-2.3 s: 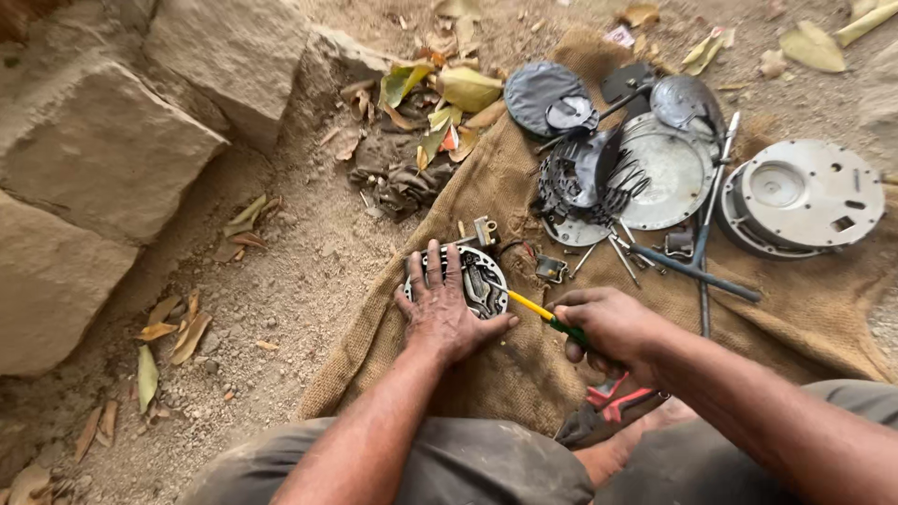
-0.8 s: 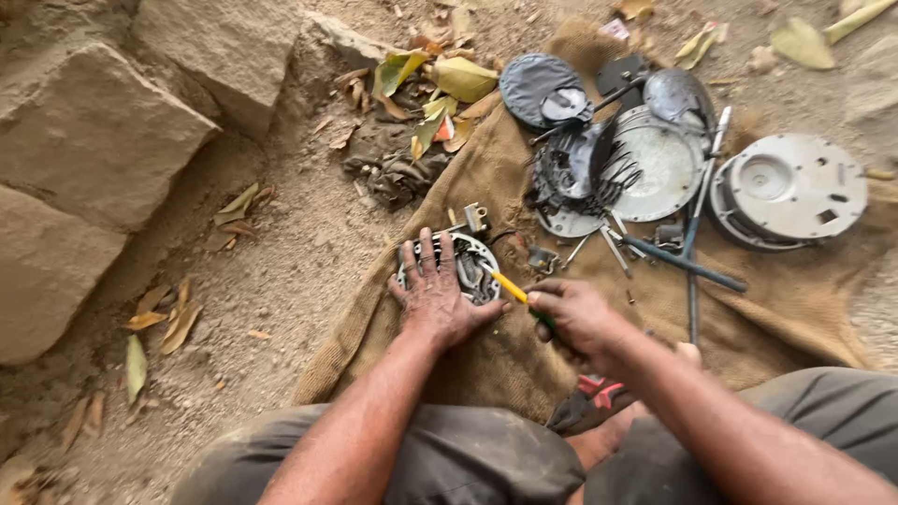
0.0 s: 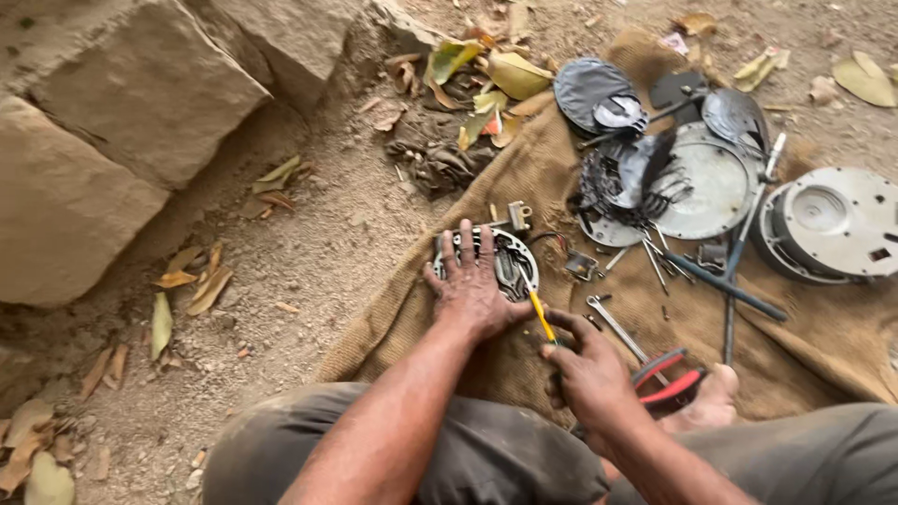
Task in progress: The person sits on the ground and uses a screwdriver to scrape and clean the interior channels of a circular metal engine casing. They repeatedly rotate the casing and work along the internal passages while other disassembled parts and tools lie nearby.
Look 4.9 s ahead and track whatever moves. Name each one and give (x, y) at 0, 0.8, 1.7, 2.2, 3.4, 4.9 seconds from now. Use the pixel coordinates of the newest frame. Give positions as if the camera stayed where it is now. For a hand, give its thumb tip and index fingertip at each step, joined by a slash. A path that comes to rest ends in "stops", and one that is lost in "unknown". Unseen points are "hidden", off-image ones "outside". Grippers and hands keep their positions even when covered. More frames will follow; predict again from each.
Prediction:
screwdriver with green handle and yellow shaft: (550, 337) (549, 309) (535, 325) (568, 301) (566, 320) (583, 277)
right hand: (544, 347)/(543, 316) (548, 318)/(542, 294) (528, 332)/(532, 303) (572, 303)/(555, 282) (590, 314)/(562, 302) (587, 291)/(575, 275)

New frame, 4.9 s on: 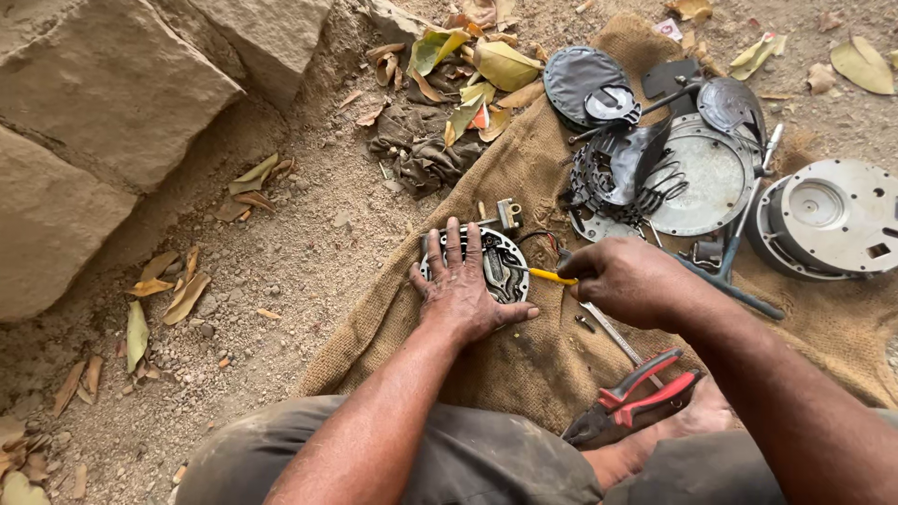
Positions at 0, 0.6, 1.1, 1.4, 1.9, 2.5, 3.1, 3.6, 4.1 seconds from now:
screwdriver with green handle and yellow shaft: (572, 281) (565, 290) (566, 282) (540, 288) (562, 284) (551, 293) (562, 291) (552, 287) (542, 276)
left hand: (536, 322)/(466, 224) (534, 317)/(472, 217) (531, 311)/(468, 214) (534, 312)/(469, 219) (530, 318)/(464, 223) (529, 315)/(468, 221) (525, 317)/(468, 219) (528, 312)/(466, 216) (517, 306)/(461, 212)
right hand: (577, 295)/(564, 278) (577, 296)/(568, 284) (576, 297)/(562, 280) (555, 297)/(547, 273) (563, 302)/(556, 285) (559, 310)/(551, 288) (577, 313)/(555, 279) (557, 295)/(552, 282) (575, 297)/(559, 292)

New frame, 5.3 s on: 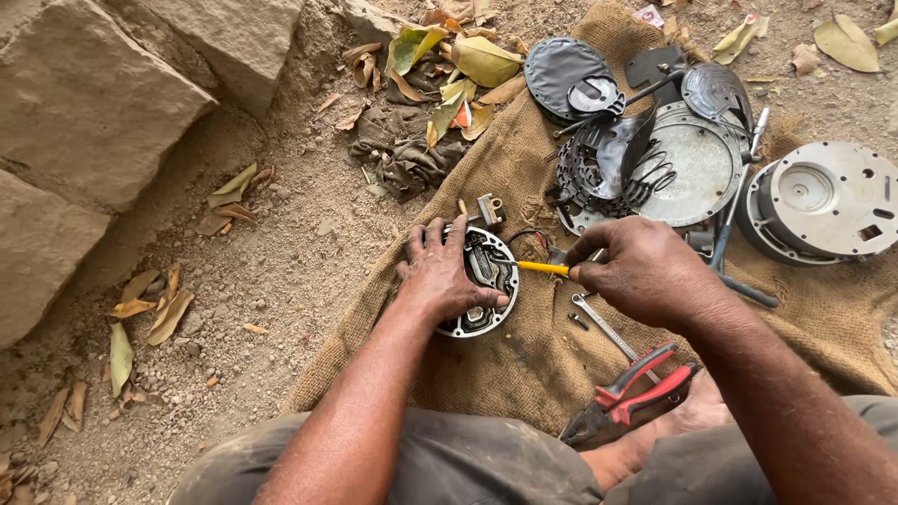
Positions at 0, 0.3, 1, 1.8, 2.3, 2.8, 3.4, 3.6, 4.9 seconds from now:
screwdriver with green handle and yellow shaft: (567, 271) (567, 276) (558, 277) (575, 274) (556, 287) (543, 288) (541, 289) (548, 280) (545, 272)
right hand: (571, 276)/(571, 268) (568, 283)/(568, 274) (569, 285)/(561, 276) (577, 290)/(566, 274) (582, 301)/(565, 295) (560, 303)/(558, 298) (557, 298)/(552, 295) (561, 291)/(565, 295) (557, 292)/(551, 275)

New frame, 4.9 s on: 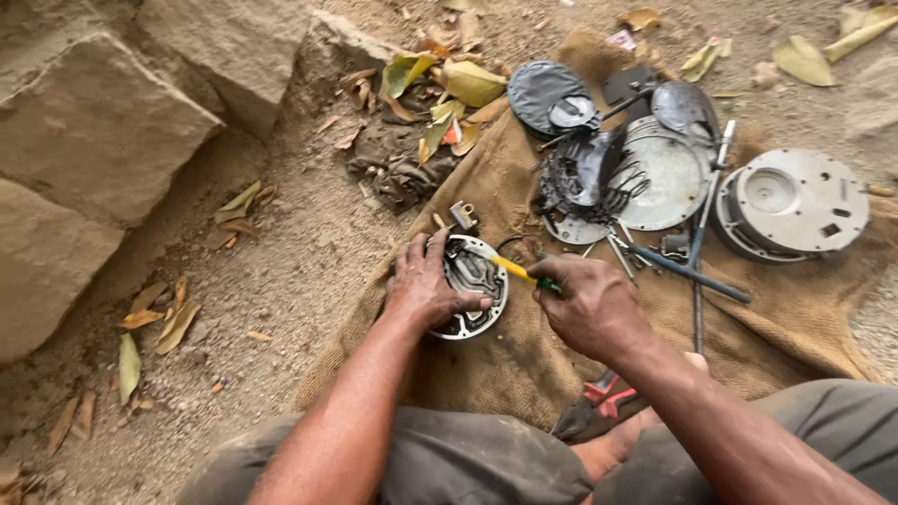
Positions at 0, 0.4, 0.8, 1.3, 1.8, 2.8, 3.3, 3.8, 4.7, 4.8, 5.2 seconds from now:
screwdriver with green handle and yellow shaft: (530, 276) (524, 282) (512, 284) (520, 278) (531, 287) (568, 282) (569, 283) (561, 281) (616, 231) (600, 244) (549, 348)
round metal casing with maze-like channels: (457, 285) (458, 290) (458, 287) (463, 286) (459, 287) (482, 302) (494, 317) (500, 312) (468, 219) (462, 218) (441, 220)
left hand: (490, 312)/(439, 229) (492, 313)/(442, 230) (487, 315)/(441, 231) (490, 312)/(442, 228) (489, 312)/(442, 228) (466, 224)/(420, 222) (484, 242)/(454, 254) (484, 261)/(462, 258) (462, 240)/(453, 194) (460, 237)/(445, 197) (427, 210)/(403, 206)
right hand: (542, 294)/(537, 279) (535, 296)/(532, 286) (544, 317)/(526, 298) (539, 300)/(535, 301) (544, 301)/(534, 290) (581, 297)/(565, 276) (573, 298)/(562, 277) (579, 296)/(560, 278) (618, 251)/(616, 225) (607, 269)/(609, 243) (550, 353)/(539, 353)

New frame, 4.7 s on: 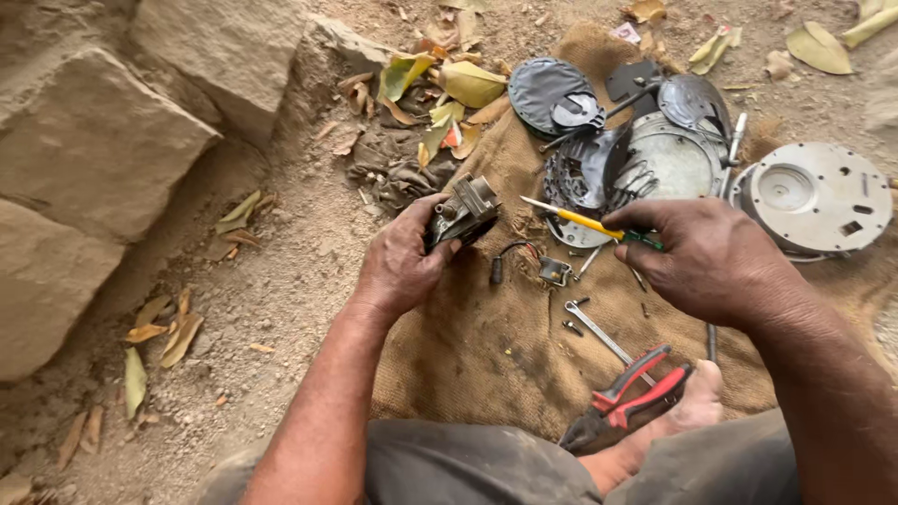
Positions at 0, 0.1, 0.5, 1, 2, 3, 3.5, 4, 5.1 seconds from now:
screwdriver with green handle and yellow shaft: (612, 231) (596, 245) (547, 351) (543, 345) (527, 311) (602, 267) (601, 265) (626, 249) (600, 269)
round metal casing with maze-like channels: (460, 222) (455, 220) (434, 223) (431, 219) (432, 219) (431, 218) (432, 221) (434, 223) (475, 286)
small metal solenoid with wire and plug: (554, 271) (554, 271) (554, 271) (554, 271) (547, 263) (552, 262) (567, 272) (715, 128) (721, 146)
left hand: (455, 243)/(445, 196) (453, 240)/(437, 199) (418, 213)/(395, 209) (421, 213)/(401, 211) (424, 213)/(403, 209) (423, 213)/(400, 209) (419, 212)/(398, 213) (429, 215)/(405, 217) (439, 240)/(423, 273)
right hand: (614, 252)/(612, 225) (603, 271)/(606, 244) (548, 356)/(536, 356) (545, 347)/(536, 350) (529, 305)/(517, 313) (580, 245)/(582, 243) (570, 251)/(572, 242) (590, 237)/(591, 227) (626, 280)/(597, 249)

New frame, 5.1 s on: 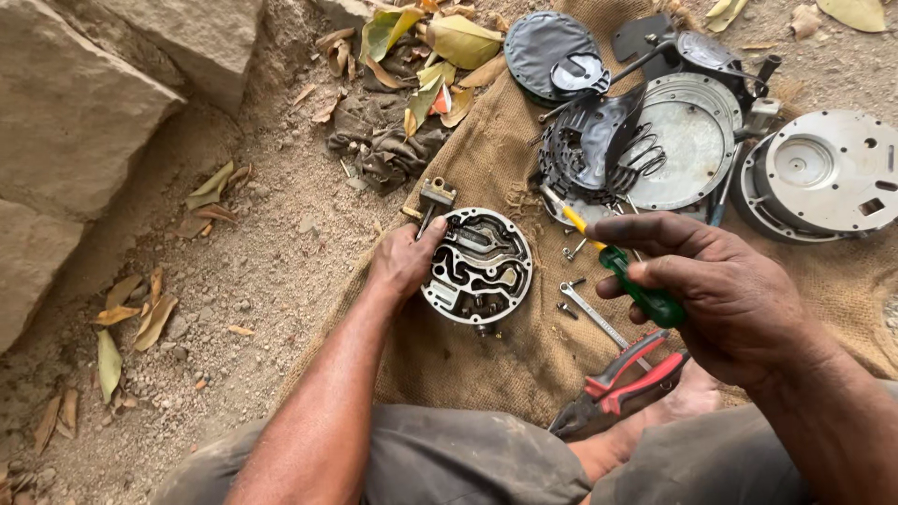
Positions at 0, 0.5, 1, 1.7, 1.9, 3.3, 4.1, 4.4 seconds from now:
screwdriver with green handle and yellow shaft: (606, 252) (601, 262) (563, 270) (576, 249) (549, 259) (559, 254) (542, 294) (619, 209)
round metal casing with maze-like channels: (474, 265) (470, 265) (472, 263) (470, 274) (473, 267) (469, 267) (455, 272) (460, 265)
left hand: (437, 216)/(420, 251) (453, 226)/(415, 251) (459, 231)/(425, 248) (465, 242)/(423, 239) (457, 251)/(418, 250) (446, 207)/(422, 189) (413, 228)/(402, 219) (421, 244)/(394, 236)
right hand: (634, 265)/(604, 231) (599, 247)/(604, 244) (547, 270)/(557, 272) (542, 254)/(546, 254) (528, 279)/(533, 268) (535, 258)/(541, 262) (547, 300)/(543, 295) (604, 216)/(612, 217)

